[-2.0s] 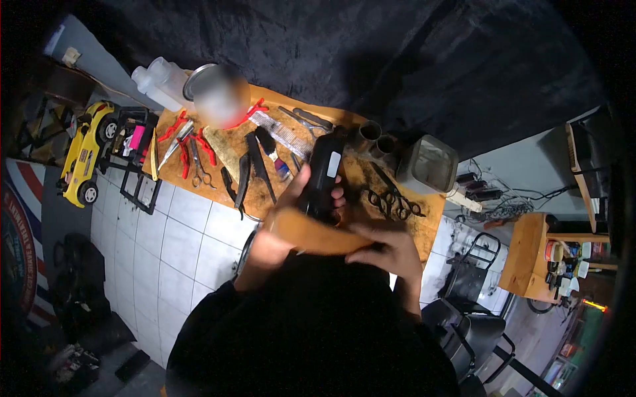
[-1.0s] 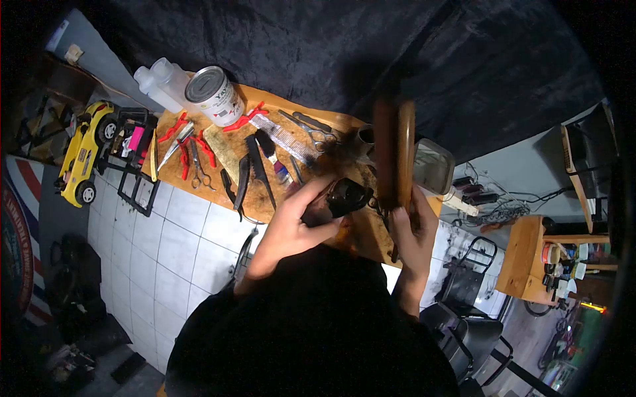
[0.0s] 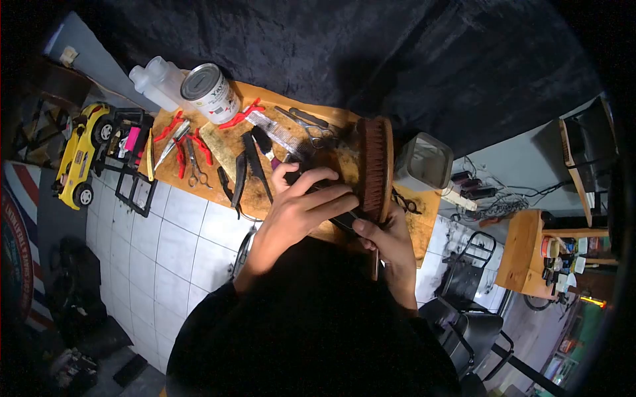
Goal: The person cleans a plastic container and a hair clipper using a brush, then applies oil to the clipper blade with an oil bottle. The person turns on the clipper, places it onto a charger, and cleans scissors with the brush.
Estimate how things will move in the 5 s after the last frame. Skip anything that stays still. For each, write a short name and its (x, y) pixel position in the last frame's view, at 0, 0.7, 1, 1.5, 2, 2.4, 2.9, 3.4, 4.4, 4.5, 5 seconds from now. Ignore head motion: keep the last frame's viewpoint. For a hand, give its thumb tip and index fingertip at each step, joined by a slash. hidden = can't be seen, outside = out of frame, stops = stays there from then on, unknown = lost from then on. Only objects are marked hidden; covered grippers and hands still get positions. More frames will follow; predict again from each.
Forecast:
black hair clipper: (323, 197) (312, 179) (301, 173) (320, 210) (307, 207) (307, 197) (314, 206) (331, 208) (331, 208) (335, 204) (336, 206)
large wooden brush: (376, 174) (357, 193) (344, 190) (367, 164) (352, 182) (374, 171) (386, 169) (398, 164) (357, 169) (376, 152) (366, 158)
left hand: (333, 210)/(349, 197) (305, 163)/(322, 166) (275, 149)/(311, 168) (324, 181)/(339, 187) (299, 167)/(326, 187) (290, 159)/(326, 180) (312, 180)/(332, 193) (341, 217)/(344, 203) (340, 226)/(337, 197) (342, 226)/(336, 199) (343, 226)/(345, 192)
right hand: (353, 224)/(356, 206) (337, 237)/(353, 207) (355, 240)/(358, 214) (362, 218)/(376, 187) (354, 231)/(368, 196) (374, 219)/(381, 189) (390, 214)/(393, 187) (398, 214)/(401, 188) (379, 215)/(383, 189) (386, 204)/(392, 179) (382, 210)/(387, 185)

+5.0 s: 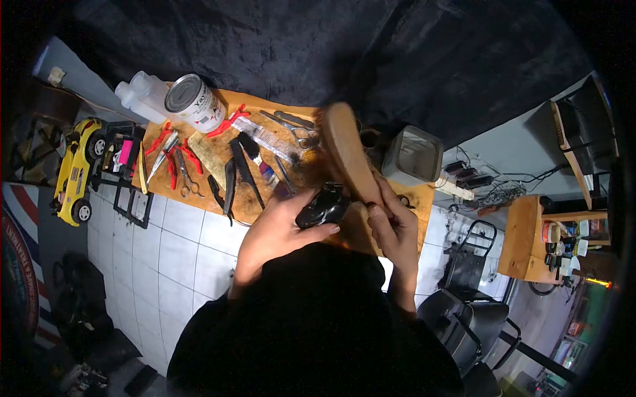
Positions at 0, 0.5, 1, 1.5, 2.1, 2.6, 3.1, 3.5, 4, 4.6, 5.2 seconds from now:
black hair clipper: (322, 207) (317, 208) (305, 220) (299, 221) (319, 210) (306, 209) (295, 222) (303, 210) (299, 214) (306, 222) (297, 210)
large wooden brush: (351, 157) (349, 161) (336, 180) (331, 183) (357, 150) (349, 159) (323, 186) (357, 154) (367, 159) (358, 156) (342, 184)
left hand: (331, 228)/(330, 193) (327, 224)/(327, 212) (297, 195)/(322, 195) (320, 215)/(322, 170) (338, 225)/(334, 184) (306, 185)/(313, 162) (292, 178)/(313, 175) (300, 185)/(317, 175) (288, 175)/(313, 174) (302, 189)/(314, 167) (320, 209)/(310, 161)
right hand: (371, 209)/(374, 182) (371, 210)/(373, 184) (367, 224)/(364, 194) (368, 222)/(369, 192) (370, 203)/(375, 177) (366, 210)/(370, 182) (361, 228)/(359, 199) (369, 205)/(372, 178) (376, 210)/(376, 183) (369, 212)/(369, 187) (368, 224)/(365, 198)

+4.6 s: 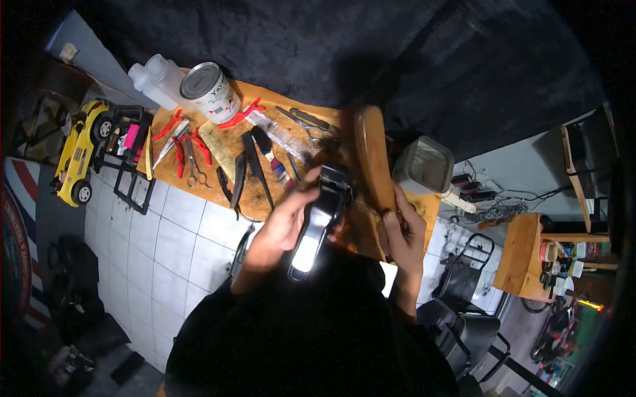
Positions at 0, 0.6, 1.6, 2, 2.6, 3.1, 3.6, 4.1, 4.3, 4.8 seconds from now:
black hair clipper: (318, 222) (310, 210) (333, 202) (311, 199) (309, 209) (313, 190) (309, 211) (322, 204) stops
large wooden brush: (374, 162) (355, 188) (372, 155) (332, 184) (340, 173) (315, 245) (358, 181) (363, 176) (376, 160) (352, 182)
left hand: (317, 189)/(329, 168) (334, 211)/(328, 162) (336, 215)/(343, 171) (324, 209)/(322, 165) (327, 212)/(324, 168) (295, 166)/(324, 172) (300, 180)/(328, 186) (339, 217)/(342, 182) (337, 226)/(342, 191) (338, 220)/(338, 191)
right hand: (380, 218)/(382, 193) (378, 229)/(377, 203) (376, 211)/(388, 182) (362, 229)/(367, 199) (358, 220)/(363, 192) (351, 271)/(346, 237) (376, 230)/(385, 200) (380, 222)/(391, 192) (383, 209)/(397, 185) (376, 232)/(389, 201)

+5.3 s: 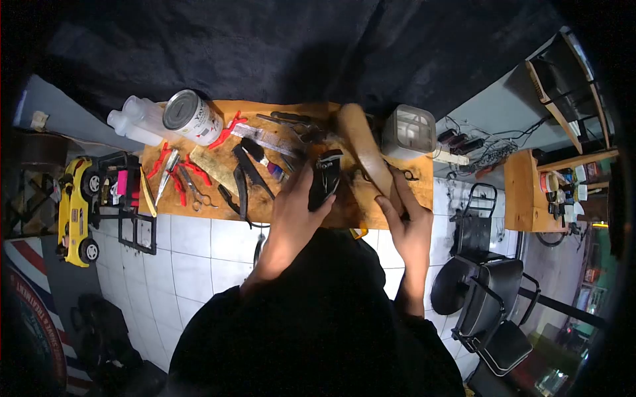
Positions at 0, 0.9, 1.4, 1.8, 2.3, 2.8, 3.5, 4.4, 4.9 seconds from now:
black hair clipper: (324, 179) (317, 217) (363, 208) (431, 198) (462, 194) (463, 178) (454, 190) (428, 204) (430, 194)
large wooden brush: (366, 154) (374, 194) (374, 178) (362, 165) stops
green oil bottle with red nozzle: hidden hidden hidden hidden hidden hidden (475, 161) (459, 173) (462, 162)
left hand: (327, 196)/(312, 162) (307, 219)/(320, 196) (360, 197)/(373, 188) (429, 184)/(433, 183) (466, 177)/(461, 181) (467, 160)/(460, 166) (462, 184)/(447, 168) (435, 193)/(408, 149) (438, 181)/(409, 140)
right hand: (378, 203)/(393, 178) (386, 239)/(393, 214) (406, 210)/(403, 189) (420, 200)/(418, 181) (440, 117)/(442, 104) (430, 117)/(430, 99) (484, 164)/(469, 152) (454, 190)/(466, 164) (458, 175)/(464, 150)

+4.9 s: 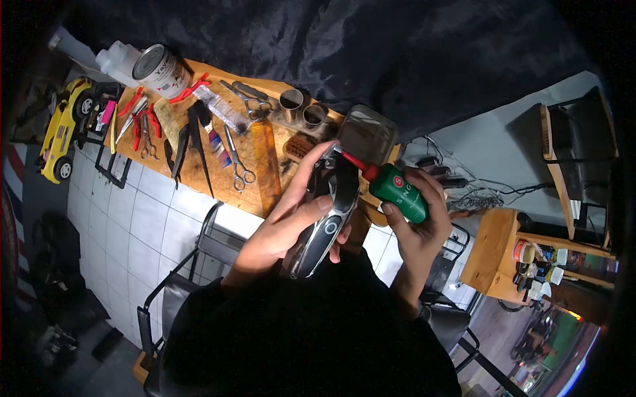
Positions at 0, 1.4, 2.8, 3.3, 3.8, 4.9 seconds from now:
black hair clipper: (324, 214) (386, 206) (332, 211) (323, 217) (322, 203) (288, 196)
green oil bottle with red nozzle: (396, 191) (416, 131) hidden hidden hidden hidden
left hand: (332, 201)/(329, 143) (395, 189)/(382, 156) (331, 197)/(343, 184) (332, 215)/(333, 188) (330, 197)/(333, 171) (255, 162)/(300, 156)
right hand: (384, 205)/(406, 177) (408, 134)/(424, 123) (330, 235)/(331, 209) (318, 246)/(318, 222) (318, 233)/(314, 204) (306, 257)/(302, 216)

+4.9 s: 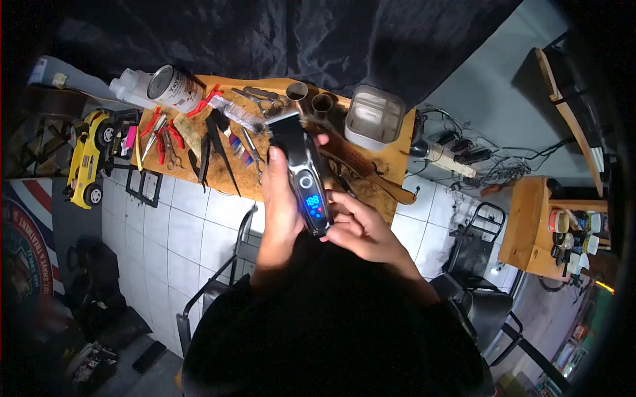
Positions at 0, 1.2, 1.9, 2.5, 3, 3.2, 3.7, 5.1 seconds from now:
black hair clipper: (301, 176) (351, 163) (373, 185) (383, 182) (368, 175) (360, 176) stops
left hand: (264, 146)/(308, 137) (291, 169)/(307, 141) (328, 216)/(323, 175) (326, 215)/(334, 180) (336, 196)/(319, 150) (334, 200)/(308, 148) (336, 211)/(316, 147) (314, 184)/(315, 130)
right hand: (327, 234)/(320, 195) (429, 159)/(415, 161) (438, 171)/(423, 145) (420, 196)/(431, 163) (391, 201)/(404, 154) (387, 197)/(392, 158) (400, 204)/(396, 165) (385, 210)/(397, 163)

